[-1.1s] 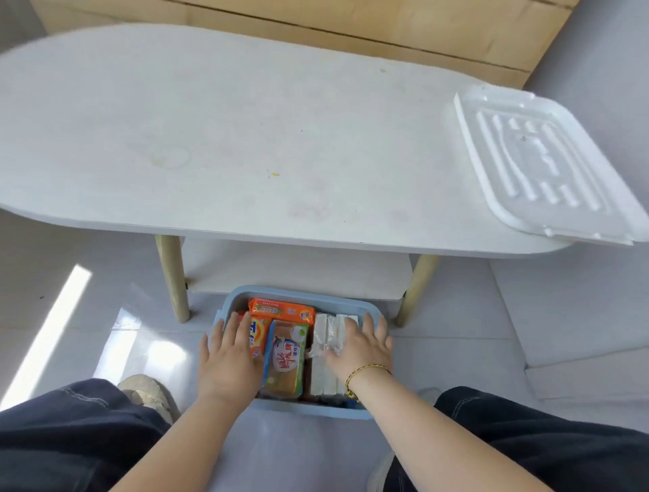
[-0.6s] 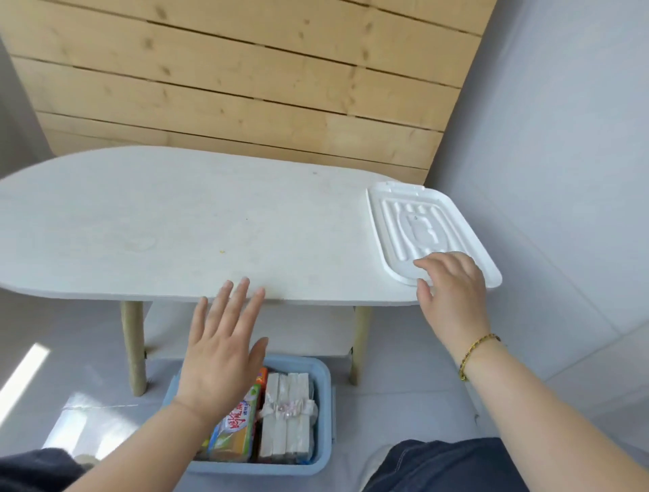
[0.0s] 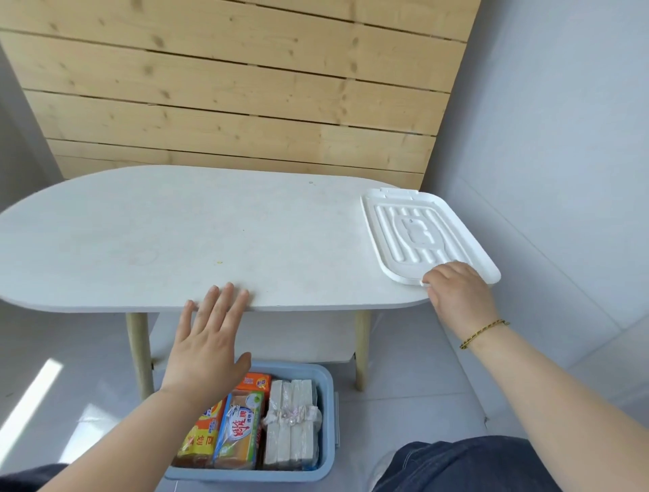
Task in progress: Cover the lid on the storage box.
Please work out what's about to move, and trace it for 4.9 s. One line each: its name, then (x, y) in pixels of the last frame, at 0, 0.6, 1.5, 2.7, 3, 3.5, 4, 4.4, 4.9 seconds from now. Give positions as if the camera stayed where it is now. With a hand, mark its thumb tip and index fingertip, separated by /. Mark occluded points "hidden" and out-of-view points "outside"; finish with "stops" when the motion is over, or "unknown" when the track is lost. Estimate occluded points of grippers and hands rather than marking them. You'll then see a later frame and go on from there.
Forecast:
white plastic lid with grey handle: (426, 234) (362, 211) (232, 405) (257, 421) (255, 423) (256, 422) (256, 421) (259, 421) (261, 414)
left hand: (254, 335)/(234, 283) (212, 294)/(190, 257) (89, 410)/(94, 412) (175, 414)/(178, 424) (182, 412)/(178, 412) (190, 412)/(178, 412) (180, 404)/(178, 415) (178, 404)/(177, 401) (179, 411)/(175, 407)
right hand: (446, 306)/(436, 297) (433, 266)/(420, 261) (334, 385)/(318, 390) (328, 398)/(340, 385) (322, 398)/(352, 393) (320, 403)/(333, 411) (326, 399)/(340, 407) (327, 399)/(340, 393) (326, 382)/(337, 372)

